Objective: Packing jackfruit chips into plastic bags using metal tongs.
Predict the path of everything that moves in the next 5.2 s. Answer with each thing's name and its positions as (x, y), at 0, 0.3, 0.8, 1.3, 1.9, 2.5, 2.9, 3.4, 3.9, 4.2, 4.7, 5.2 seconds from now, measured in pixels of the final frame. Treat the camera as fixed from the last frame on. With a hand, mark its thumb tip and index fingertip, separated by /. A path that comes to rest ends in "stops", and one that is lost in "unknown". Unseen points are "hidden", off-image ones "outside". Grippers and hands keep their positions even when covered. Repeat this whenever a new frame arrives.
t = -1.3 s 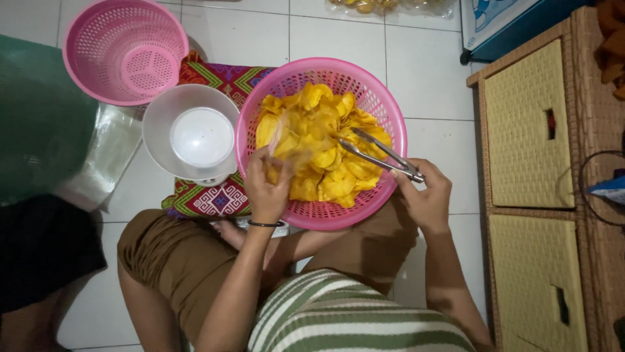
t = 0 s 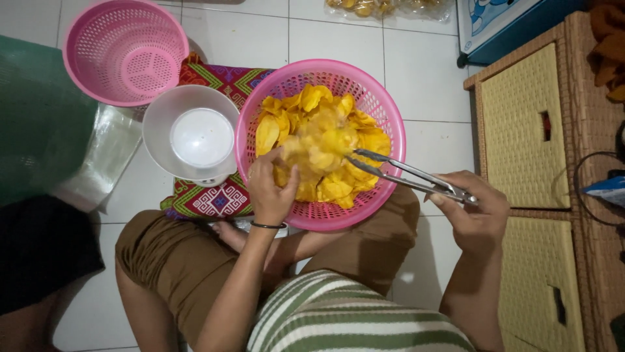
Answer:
metal tongs: (415, 178) (425, 171) (402, 176) (341, 178) (334, 179) (335, 178) (336, 181) (334, 184) (321, 189) (328, 182) (329, 180) (334, 182)
clear plastic bag of chips: (312, 147) (307, 147) (277, 140) (296, 141) (296, 137) (297, 138) (302, 141) (299, 144) (300, 146) (296, 144) (287, 146) (280, 147)
left hand: (294, 168)/(278, 150) (294, 177)/(278, 149) (292, 162)/(273, 145) (293, 164)/(274, 147) (285, 165)/(266, 142) (286, 167)/(268, 145) (293, 168)/(274, 145) (294, 169)/(279, 148) (295, 168)/(281, 147) (293, 172)/(277, 148) (293, 170)/(275, 154) (288, 170)/(274, 157)
right hand: (434, 200)/(439, 178) (445, 199)/(453, 175) (412, 192)/(419, 180) (354, 188)/(359, 180) (345, 188)/(354, 177) (346, 187)/(355, 175) (347, 189)/(358, 178) (338, 194)/(345, 182) (318, 193)/(333, 186) (323, 190)/(331, 183) (328, 198)/(336, 176) (335, 192)/(337, 177)

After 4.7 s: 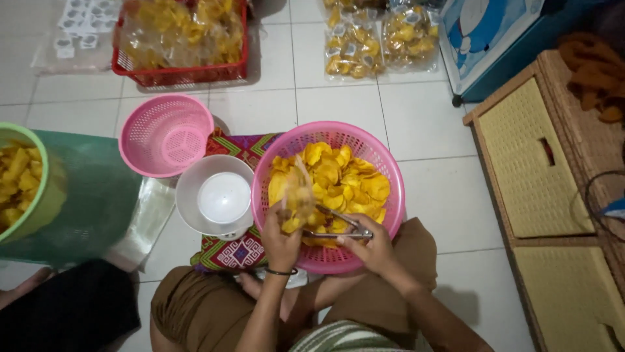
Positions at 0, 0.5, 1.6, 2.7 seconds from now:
metal tongs: (337, 225) (341, 226) (359, 175) (383, 176)
right hand: (338, 241)/(343, 220) (343, 236)/(344, 222) (355, 182)/(356, 165) (377, 183)/(383, 170)

